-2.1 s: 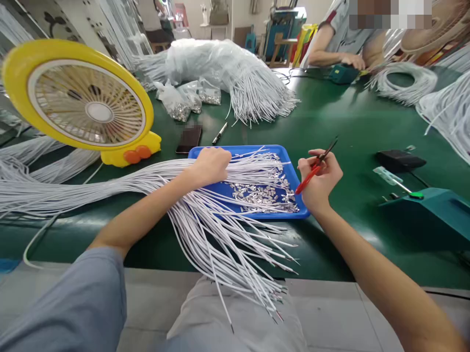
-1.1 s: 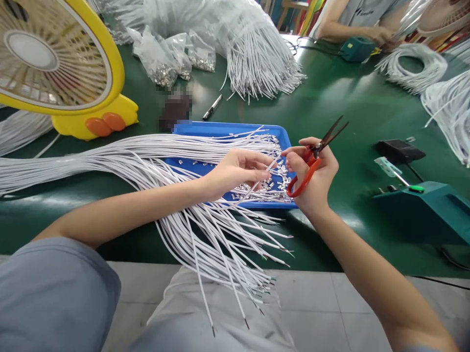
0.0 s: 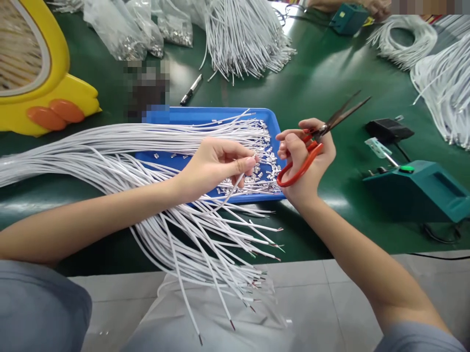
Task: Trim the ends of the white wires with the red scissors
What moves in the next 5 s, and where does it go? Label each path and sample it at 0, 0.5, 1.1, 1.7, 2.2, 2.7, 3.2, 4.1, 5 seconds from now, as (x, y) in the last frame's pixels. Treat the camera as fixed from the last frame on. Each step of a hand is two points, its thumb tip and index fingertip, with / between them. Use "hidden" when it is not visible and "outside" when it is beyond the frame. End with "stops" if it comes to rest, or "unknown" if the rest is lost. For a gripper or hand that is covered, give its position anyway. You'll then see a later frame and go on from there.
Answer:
red-handled scissors: (316, 143) (302, 158) (300, 159) (297, 164) (298, 163) (265, 160) (261, 162) (262, 161) (297, 158)
white wire: (242, 176) (242, 177) (240, 180) (239, 179) (239, 178) (219, 171) (220, 174) (221, 164) (239, 182)
left hand: (265, 164)/(258, 168) (270, 164)/(257, 173) (272, 171)/(254, 174) (264, 166)/(251, 177) (269, 167)/(252, 173) (248, 145)/(248, 150) (252, 152)/(254, 158) (246, 140)/(243, 147) (269, 171)/(258, 180)
right hand: (289, 133)/(297, 128) (266, 154)/(278, 143) (258, 160)/(278, 147) (254, 164)/(277, 153) (260, 162)/(279, 149) (242, 165)/(248, 145) (238, 169)/(244, 151) (240, 168)/(245, 156) (257, 163)/(269, 143)

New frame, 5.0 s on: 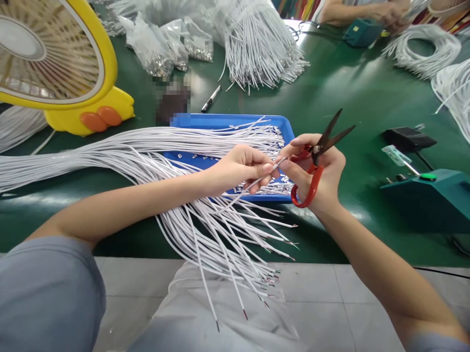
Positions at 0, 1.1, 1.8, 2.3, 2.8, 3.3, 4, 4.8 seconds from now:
red-handled scissors: (316, 158) (314, 164) (318, 157) (320, 142) (325, 136) (323, 136) (321, 132) (314, 153)
white wire: (260, 179) (263, 173) (261, 179) (261, 167) (275, 301) hidden hidden hidden
white wire: hidden hidden hidden hidden hidden hidden (292, 187) (259, 172)
left hand: (290, 168)/(278, 178) (288, 178)/(273, 173) (280, 170)/(276, 178) (276, 161)/(276, 167) (298, 317)/(277, 295) (256, 191)/(244, 192) (305, 196)/(294, 197) (279, 165)/(271, 172)
right hand: (278, 163)/(289, 145) (279, 167)/(292, 152) (278, 163)/(293, 148) (288, 144)/(302, 128) (302, 127)/(312, 124) (304, 125)/(309, 126) (291, 138)/(304, 118) (279, 154)/(293, 147)

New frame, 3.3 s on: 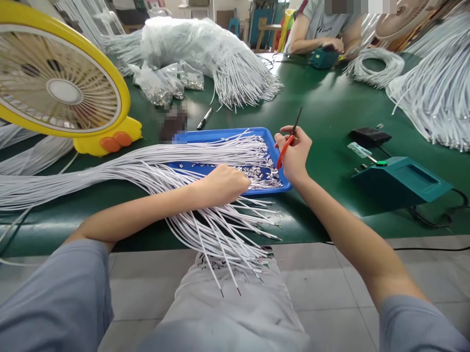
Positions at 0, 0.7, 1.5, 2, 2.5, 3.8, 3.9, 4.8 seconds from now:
red-handled scissors: (290, 139) (286, 136) (279, 150) (277, 149) (285, 152) (280, 158) (282, 157) (266, 160)
white wire: hidden (263, 172) (244, 168) (241, 163) (244, 161) (241, 168) (241, 167) (239, 156)
left hand: (245, 186)/(236, 189) (270, 176)/(267, 181) (257, 161)/(252, 167) (253, 152)/(251, 158) (254, 157)/(253, 160) (261, 159)/(251, 168) (258, 156)/(251, 165) (251, 149)/(250, 154)
right hand: (275, 132)/(280, 133) (265, 142)/(273, 127) (256, 153)/(266, 148) (260, 149)/(261, 139) (259, 153)/(266, 140) (259, 158)/(263, 145) (261, 156)/(265, 145) (248, 163)/(253, 151)

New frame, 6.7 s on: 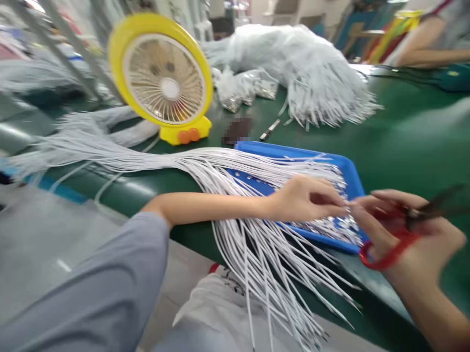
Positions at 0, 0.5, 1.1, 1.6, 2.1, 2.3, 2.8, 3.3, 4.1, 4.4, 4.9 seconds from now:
red-handled scissors: (411, 221) (409, 213) (403, 218) (397, 224) (400, 219) (411, 208) (418, 201) (421, 200) (417, 205) stops
white wire: (339, 204) (342, 204) (338, 206) (331, 209) (335, 207) (337, 212) (380, 302) hidden hidden hidden hidden
left hand: (349, 214)/(345, 211) (346, 209)/(342, 211) (369, 222)/(339, 216) (350, 222)/(328, 209) (366, 217)/(340, 215) (378, 224)/(351, 220) (412, 324)/(395, 320) (343, 267)/(359, 272) (275, 174)/(279, 178) (285, 179)/(280, 180) outside/(426, 334)
right hand: (344, 207)/(367, 191) (351, 208)/(378, 195) (351, 205)/(374, 197) (344, 210)/(365, 202) (345, 204)/(371, 196) (363, 194)/(385, 188) (383, 184)/(400, 182) (386, 183)/(401, 181) (383, 186)/(398, 184) (388, 186)/(402, 184) (390, 182)/(411, 183)

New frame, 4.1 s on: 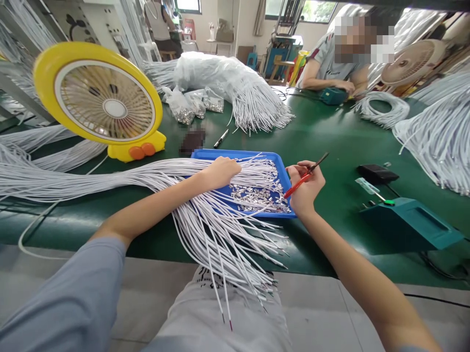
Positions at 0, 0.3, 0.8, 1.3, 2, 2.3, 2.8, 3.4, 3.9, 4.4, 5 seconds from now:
red-handled scissors: (308, 175) (309, 175) (307, 175) (328, 140) (301, 135) (286, 145) (316, 133) (315, 139) (314, 136) (319, 143) (320, 142)
white wire: hidden hidden (279, 226) (256, 155) (249, 141) (245, 141) (253, 150) (258, 155) (258, 157) (256, 153) (251, 151)
left hand: (227, 172)/(232, 175) (234, 174)/(231, 176) (291, 219)/(291, 236) (267, 157)/(268, 159) (262, 141)/(255, 143) (254, 136)/(255, 141) (266, 153)/(261, 154) (273, 165)/(264, 161) (266, 156)/(265, 162) (271, 156)/(261, 158) (257, 144)/(258, 154)
right hand: (291, 167)/(298, 164) (293, 166)/(300, 164) (291, 164)/(302, 162) (278, 136)/(299, 121) (263, 138)/(275, 123) (257, 142)/(259, 127) (271, 138)/(286, 121) (269, 145)/(282, 124) (268, 145)/(281, 124) (273, 144)/(286, 127) (275, 140)/(287, 131)

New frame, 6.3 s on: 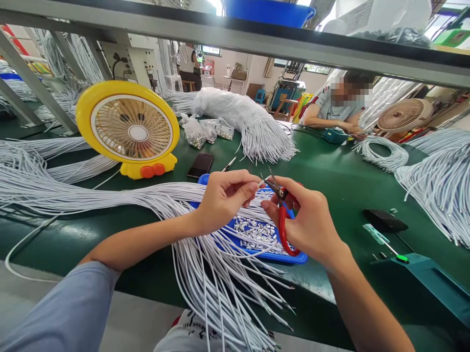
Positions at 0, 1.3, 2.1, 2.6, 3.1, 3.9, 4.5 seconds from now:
red-handled scissors: (282, 202) (279, 208) (280, 208) (287, 194) (331, 203) (312, 204) (322, 201)
white wire: (258, 186) (257, 195) (258, 195) (234, 184) (270, 207) (266, 204) (267, 202)
left hand: (264, 184)/(260, 198) (263, 192)/(269, 201) (264, 192)/(269, 202) (252, 172)/(258, 175) (285, 217)/(276, 212) (283, 212)/(267, 207) (283, 206)/(269, 216)
right hand: (261, 201)/(265, 181) (260, 209)/(257, 187) (259, 210)/(256, 190) (269, 193)/(268, 185) (284, 198)/(292, 180) (276, 199)/(284, 185) (280, 197)/(292, 183)

